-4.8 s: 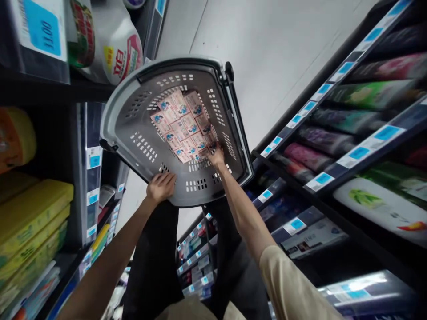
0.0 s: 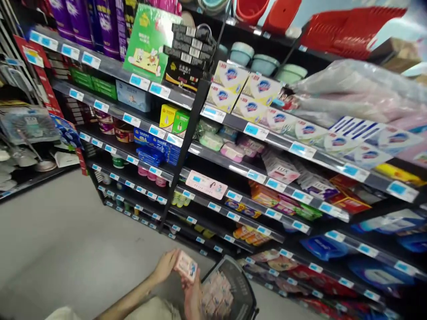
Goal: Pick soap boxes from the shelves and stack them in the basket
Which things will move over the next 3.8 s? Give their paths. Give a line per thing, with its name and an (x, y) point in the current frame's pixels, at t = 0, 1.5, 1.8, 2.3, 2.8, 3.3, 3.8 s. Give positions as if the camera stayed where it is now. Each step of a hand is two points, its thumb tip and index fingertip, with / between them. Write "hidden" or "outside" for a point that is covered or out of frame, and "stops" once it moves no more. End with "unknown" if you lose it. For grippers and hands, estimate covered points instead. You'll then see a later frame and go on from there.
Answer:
pink soap box: (187, 266) (170, 245) (171, 246) (168, 266) (162, 240) (166, 244) (166, 247)
right hand: (195, 261)/(183, 264) (189, 247)/(185, 254) (191, 248)/(187, 254) (190, 244)/(186, 250) (173, 246)/(174, 241) (181, 245)/(187, 241) (181, 247)/(186, 244)

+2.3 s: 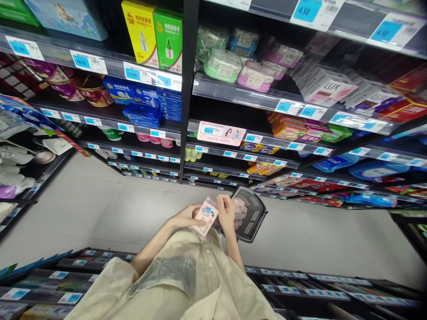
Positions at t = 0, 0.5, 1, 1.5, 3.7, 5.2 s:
pink soap box: (206, 216) (193, 199) (197, 201) (198, 203) (246, 215) hidden
left hand: (206, 225)/(208, 212) (197, 205)/(193, 188) (200, 211)/(200, 192) (200, 213)/(201, 192) (251, 219)/(241, 207) (175, 185)/(178, 184)
right hand: (220, 196)/(217, 200) (204, 201)/(203, 196) (211, 198)/(214, 193) (212, 200)/(214, 196) (249, 221)/(239, 214) unknown

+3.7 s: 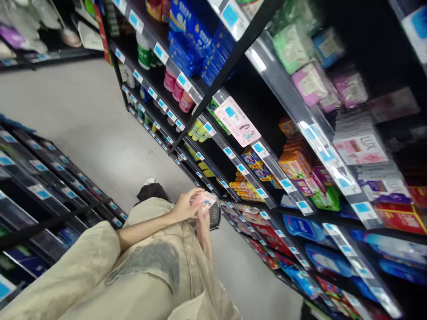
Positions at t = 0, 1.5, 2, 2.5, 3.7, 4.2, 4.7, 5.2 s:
left hand: (205, 207)/(205, 193) (165, 136)/(168, 139) (179, 141)/(182, 145) (177, 170)/(179, 170) (198, 210)/(195, 210) (202, 200)/(200, 201) (206, 198)/(204, 197) (196, 200)/(199, 192)

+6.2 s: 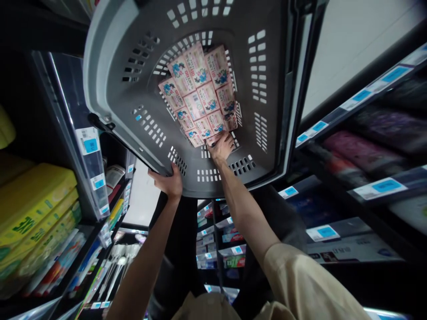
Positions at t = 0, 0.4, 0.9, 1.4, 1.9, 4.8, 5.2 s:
pink soap box: (217, 123) (215, 120) (213, 119) (216, 118) (214, 118) hidden outside
right hand: (209, 144)/(226, 132) (211, 134)/(204, 123) (207, 125)/(220, 116) (211, 124)/(223, 112) (208, 121)/(221, 111) unknown

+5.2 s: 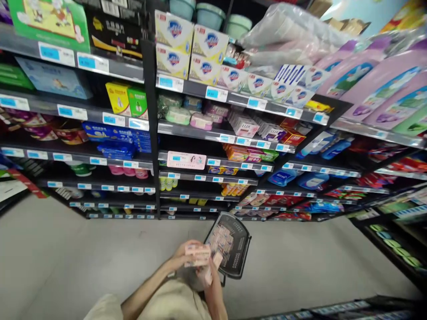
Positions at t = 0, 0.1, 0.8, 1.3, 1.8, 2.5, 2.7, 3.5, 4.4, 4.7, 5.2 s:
pink soap box: (197, 255) (196, 252) (145, 229) (143, 229) (149, 226) (139, 248) (132, 252) (113, 263) (159, 229) (160, 232) (170, 304)
pink soap box: (213, 266) (212, 265) (202, 267) (201, 259) (200, 261) (198, 273) (194, 280) (190, 281) (192, 279) (193, 278) (192, 260)
left hand: (199, 259)/(201, 245) (197, 248)/(196, 240) (108, 226)/(133, 221) (106, 226)/(131, 221) (123, 223)/(138, 218) (139, 225)/(150, 227) (147, 231)/(149, 229) (141, 243)/(150, 237) (146, 227)/(146, 224) (151, 233)/(148, 226) (169, 304)/(163, 285)
right hand: (209, 257)/(204, 254) (210, 259)/(206, 255) (205, 258)/(200, 256) (202, 260)/(204, 247) (200, 261)/(204, 248) (198, 266)/(198, 256) (192, 271)/(192, 260) (189, 274)/(188, 262) (192, 272)/(192, 259) (193, 271)/(193, 260) (192, 257)/(190, 257)

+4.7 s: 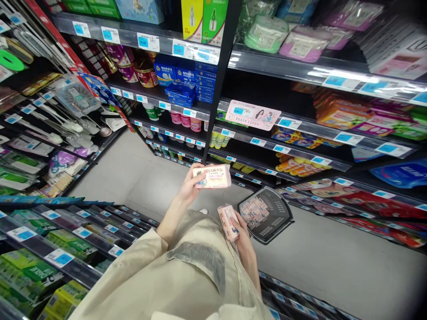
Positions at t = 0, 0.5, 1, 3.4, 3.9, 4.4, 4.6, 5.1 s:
pink soap box: (212, 176) (210, 228) (204, 222) hidden hidden hidden hidden hidden
pink soap box: (229, 222) (230, 210) (224, 211) hidden hidden (290, 212) (308, 215) (303, 213)
left hand: (205, 173)/(202, 168) (211, 228)/(206, 215) (194, 231)/(211, 219) unknown
right hand: (231, 218)/(232, 210) (231, 208)/(229, 207) (223, 210)/(221, 205) unknown

